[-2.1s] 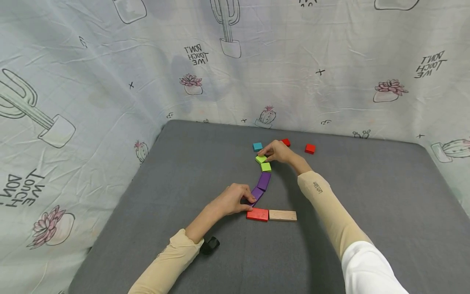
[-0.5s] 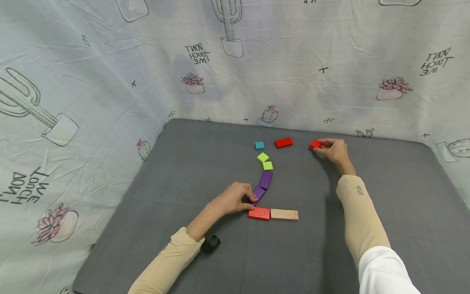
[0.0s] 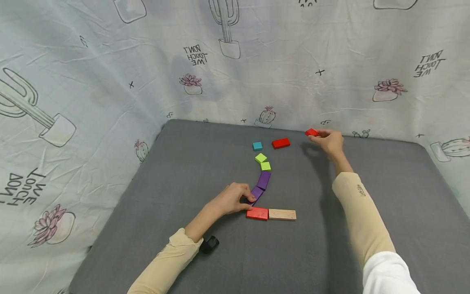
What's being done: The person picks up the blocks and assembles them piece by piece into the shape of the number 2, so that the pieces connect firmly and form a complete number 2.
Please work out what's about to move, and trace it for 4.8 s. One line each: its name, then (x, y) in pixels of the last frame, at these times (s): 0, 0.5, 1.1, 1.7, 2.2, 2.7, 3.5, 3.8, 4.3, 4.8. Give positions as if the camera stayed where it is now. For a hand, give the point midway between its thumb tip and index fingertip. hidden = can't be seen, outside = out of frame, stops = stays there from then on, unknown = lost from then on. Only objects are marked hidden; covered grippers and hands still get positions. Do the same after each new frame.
small red square block: (311, 133) (298, 125) (268, 129) (253, 147) (250, 152) stops
long red rectangular block: (281, 143) (281, 143) (281, 143) (281, 143) (281, 143) (281, 143) (281, 143) (280, 143) (284, 134) (278, 133)
right hand: (312, 134) (298, 126) (267, 131) (252, 148) (248, 153) (248, 155) (273, 139) (282, 142) (287, 137) (280, 136)

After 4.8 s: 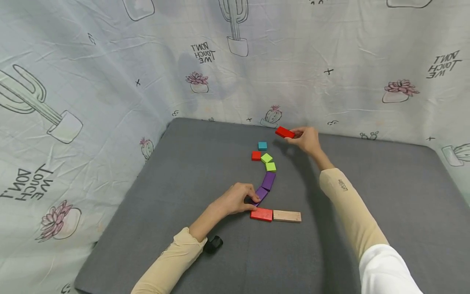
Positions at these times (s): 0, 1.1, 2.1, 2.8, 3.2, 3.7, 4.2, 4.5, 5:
long red rectangular block: (285, 133) (253, 137) (241, 157) stops
small teal square block: (262, 145) hidden hidden hidden hidden hidden (262, 144) (270, 139) (271, 132)
right hand: (287, 136) (255, 140) (242, 157) (242, 160) (242, 159) (245, 150) (261, 144) (268, 140) (269, 135)

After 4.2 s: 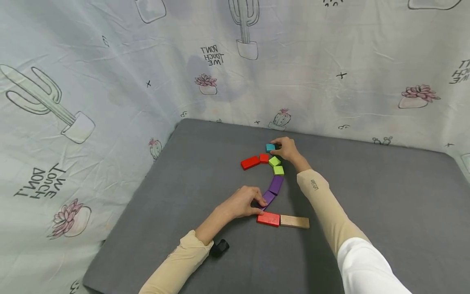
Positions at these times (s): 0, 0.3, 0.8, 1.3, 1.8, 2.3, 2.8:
small teal square block: (270, 148) (278, 143) (279, 136) (250, 141) (234, 154) (235, 167) (237, 171)
right hand: (269, 147) (277, 144) (278, 139) (249, 143) (232, 156) (232, 168) (234, 171)

